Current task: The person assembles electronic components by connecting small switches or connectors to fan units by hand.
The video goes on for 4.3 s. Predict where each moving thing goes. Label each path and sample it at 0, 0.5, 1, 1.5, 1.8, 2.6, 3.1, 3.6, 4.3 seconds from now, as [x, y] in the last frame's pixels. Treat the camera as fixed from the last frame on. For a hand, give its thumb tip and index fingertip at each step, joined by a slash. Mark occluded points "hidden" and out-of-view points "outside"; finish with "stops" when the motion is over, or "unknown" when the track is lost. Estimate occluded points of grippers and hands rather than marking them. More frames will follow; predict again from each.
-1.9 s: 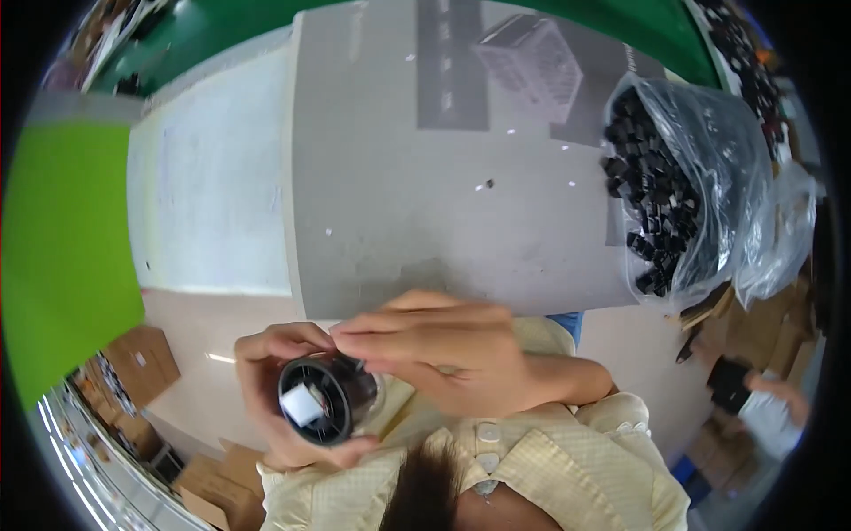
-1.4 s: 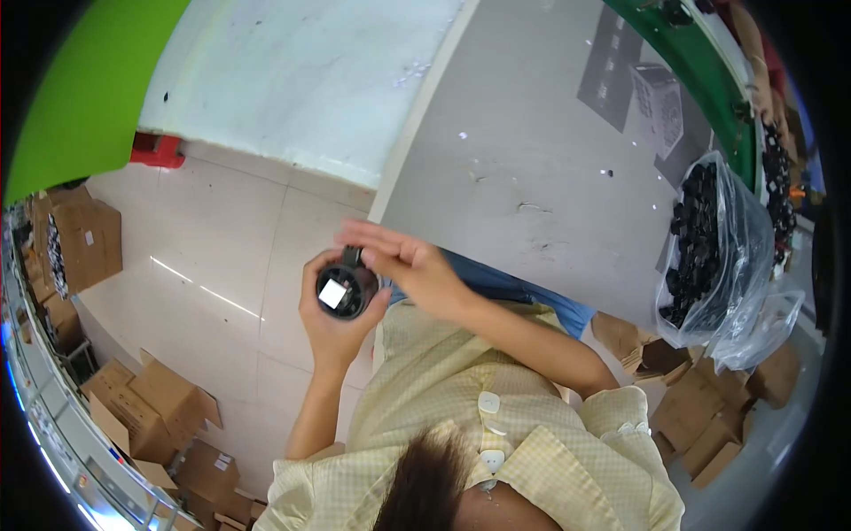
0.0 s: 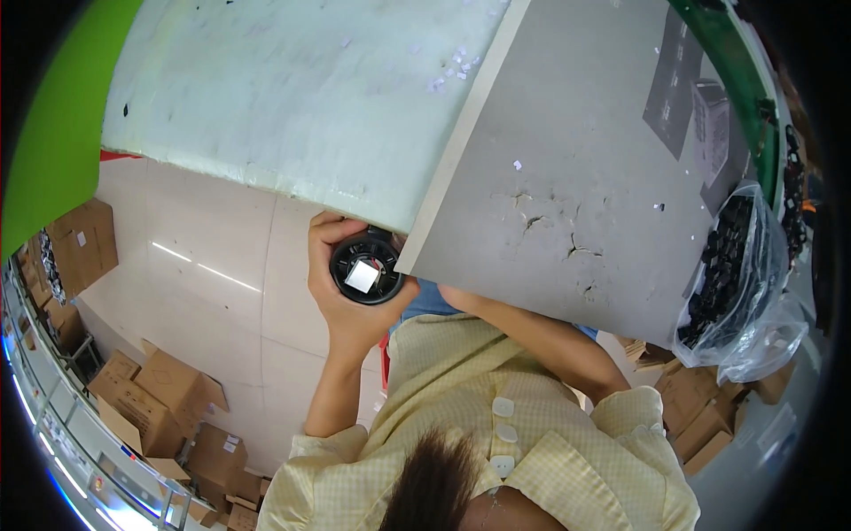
round black fan unit with wires: [367, 268] [358, 259] [310, 333] [455, 404] [631, 385] hidden hidden hidden hidden
small black connector block: [380, 235] [372, 229] [345, 326] [499, 395] [629, 378] hidden hidden hidden hidden
left hand: [408, 270]/[362, 224] [399, 262]/[354, 219] [334, 373]/[345, 316] [449, 427]/[526, 394] [600, 419]/[661, 379] unknown
right hand: [415, 249]/[412, 237] [406, 256]/[402, 240] [369, 346]/[370, 332] [526, 411]/[520, 391] [640, 365]/[629, 362] [696, 276]/[714, 262] [694, 286]/[711, 261] [693, 291]/[710, 264] [723, 269]/[738, 250]

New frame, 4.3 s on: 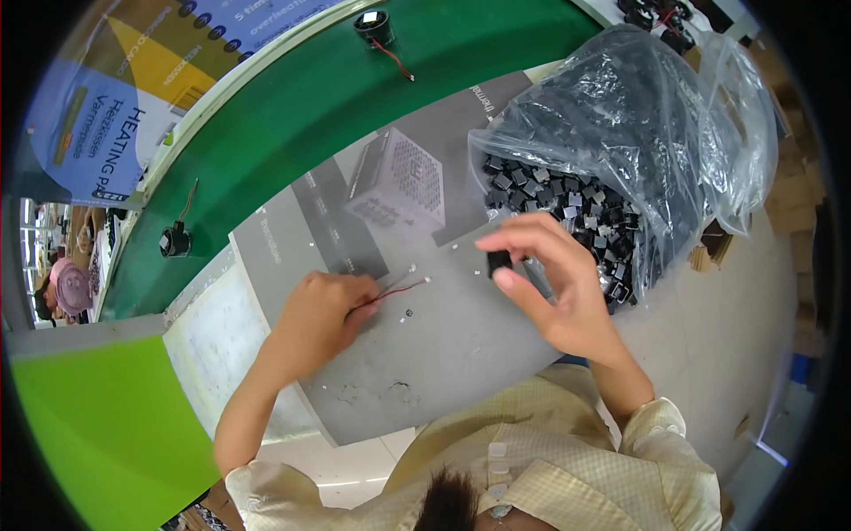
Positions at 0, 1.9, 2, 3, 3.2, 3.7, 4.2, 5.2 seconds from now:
round black fan unit with wires: hidden [323, 333] [323, 333] hidden hidden hidden [311, 298] [346, 279]
small black connector block: [499, 262] [417, 251] [417, 253] [413, 267] [405, 277] [406, 272] [404, 283] [403, 267]
left hand: [365, 304]/[366, 293] [388, 274]/[387, 284] [389, 274]/[387, 284] [387, 308]/[373, 300] [385, 301]/[371, 282] [367, 307]/[371, 300] [363, 309]/[362, 307] [396, 307]/[365, 244]
right hand: [496, 278]/[484, 248] [421, 270]/[405, 238] [420, 272]/[404, 242] [418, 285]/[405, 253] [413, 291]/[400, 264] [414, 288]/[404, 262] [417, 299]/[402, 278] [409, 276]/[396, 253]

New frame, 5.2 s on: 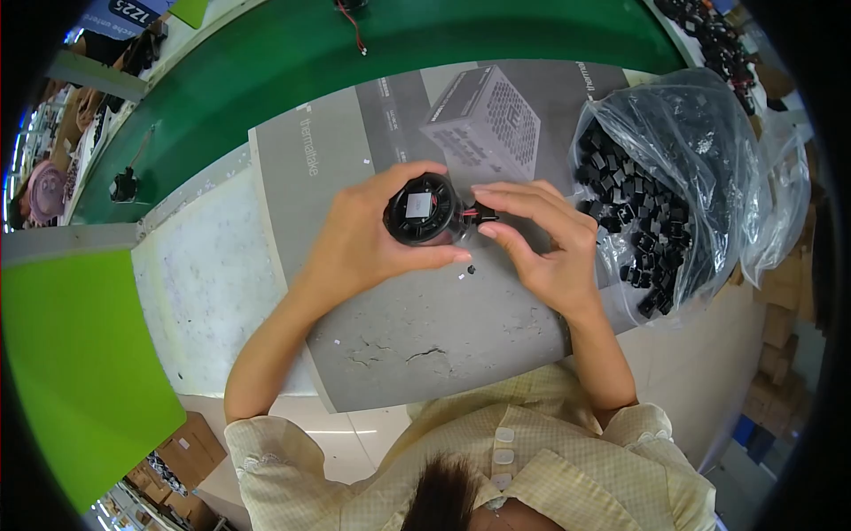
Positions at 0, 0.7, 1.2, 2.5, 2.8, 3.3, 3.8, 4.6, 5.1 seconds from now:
round black fan unit with wires: [423, 210] [432, 208] [432, 203] [151, 133] stops
round black fan unit with wires: [351, 3] [351, 3] [351, 3] [351, 3] outside [342, 247] hidden hidden hidden
small black connector block: hidden hidden hidden hidden hidden [615, 219] [518, 169] [520, 184] [506, 195]
left hand: [460, 259]/[440, 176] [472, 258]/[442, 180] [471, 253]/[443, 182] [251, 32]/outside [257, 51]/[274, 8] [356, 261]/[308, 222] [438, 214]/[428, 211] [484, 203]/[481, 209] [478, 202]/[478, 199]
right hand: [484, 227]/[484, 196] [484, 234]/[484, 205] [491, 234]/[481, 208] [620, 242]/[615, 215] [620, 243]/[614, 214] [627, 238]/[623, 209] [519, 191]/[511, 146] [522, 206]/[522, 157] [506, 217]/[502, 172]

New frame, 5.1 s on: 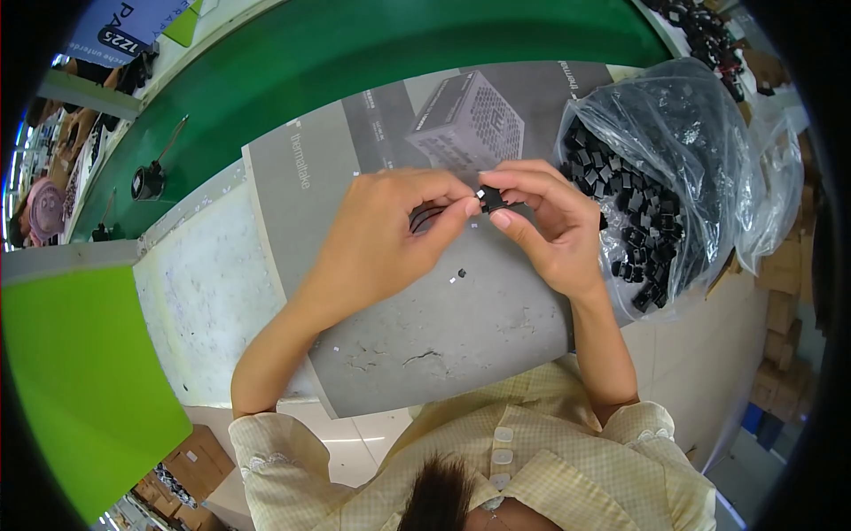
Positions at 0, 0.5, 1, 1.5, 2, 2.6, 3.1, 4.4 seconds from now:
round black fan unit with wires: hidden hidden hidden hidden hidden [383, 220] [428, 234] [381, 187]
small black connector block: [491, 199] [488, 211] [487, 209] [478, 230] [464, 225] [452, 234] [464, 218] [418, 190]
left hand: [463, 207]/[464, 204] [469, 222]/[466, 238] [465, 220]/[463, 229] [470, 239]/[458, 235] [451, 256]/[438, 235] [413, 266]/[423, 215] [445, 274]/[413, 216] [397, 230]/[385, 150]
right hand: [492, 220]/[486, 177] [491, 231]/[483, 194] [489, 229]/[482, 192] [484, 245]/[472, 214] [476, 243]/[465, 210] [463, 254]/[442, 207] [471, 236]/[467, 189] [514, 231]/[514, 180]

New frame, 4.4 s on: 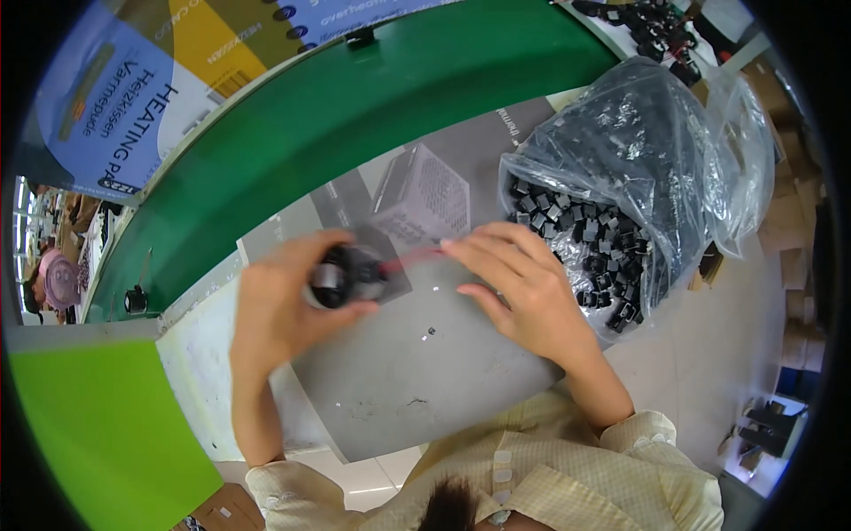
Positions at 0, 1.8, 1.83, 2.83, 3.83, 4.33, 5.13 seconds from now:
round black fan unit with wires: [343, 276] [192, 213] stops
round black fan unit with wires: [359, 37] [320, 91] [320, 101] [279, 319] [303, 327] stops
small black connector block: hidden [551, 280] [551, 280] [500, 311] [439, 277] [431, 259] [420, 275]
left hand: [366, 307]/[344, 242] [326, 113]/[307, 79] [329, 133]/[305, 95] [315, 334]/[317, 318] [411, 291]/[422, 284] [396, 279]/[404, 278] [404, 276]/[387, 246]
right hand: [469, 290]/[456, 248] [551, 293]/[546, 260] [552, 293]/[545, 262] [497, 335]/[484, 299] [441, 292]/[432, 251] [434, 275]/[421, 242] [425, 290]/[412, 263]

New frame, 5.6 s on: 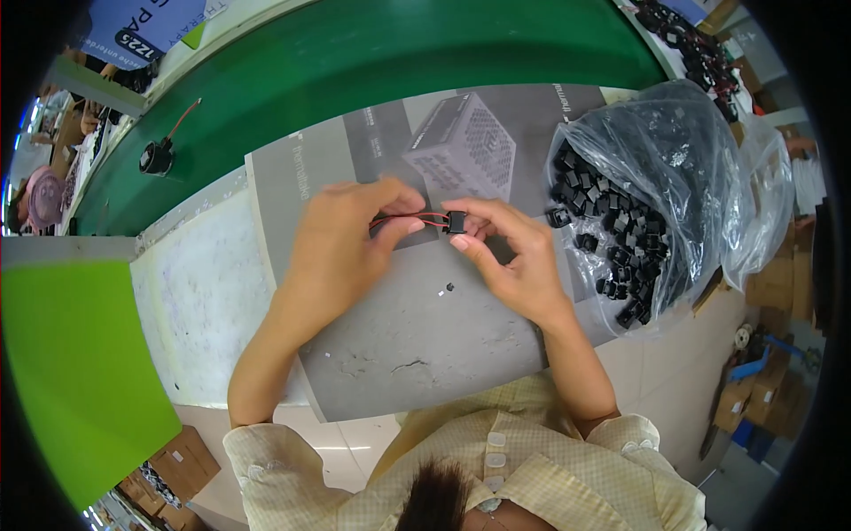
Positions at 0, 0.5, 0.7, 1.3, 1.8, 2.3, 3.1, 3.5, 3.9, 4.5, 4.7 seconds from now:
round black fan unit with wires: hidden hidden hidden [399, 248] [417, 246] [427, 247] [438, 247] [430, 245] [434, 248] [432, 233] [427, 232]
small black connector block: [455, 222] [445, 232] [440, 238] [430, 247] [460, 242] [472, 240] [479, 247] [477, 242] [481, 236] [472, 227] [465, 230]
left hand: [418, 228]/[416, 200] [396, 239]/[387, 231] [407, 254]/[402, 238] [394, 280]/[395, 224] [447, 289]/[416, 224] [462, 291]/[430, 223] [456, 279]/[451, 199] [448, 278]/[442, 198] [467, 288]/[440, 211] [462, 274]/[440, 200] [451, 269]/[434, 194]
right hand: [454, 240]/[452, 205] [447, 250]/[443, 219] [446, 256]/[441, 224] [438, 263]/[434, 233] [460, 256]/[466, 227] [471, 252]/[474, 234] [468, 263]/[487, 229] [478, 258]/[497, 239] [486, 247]/[497, 235] [480, 243]/[490, 224] [464, 249]/[480, 194]

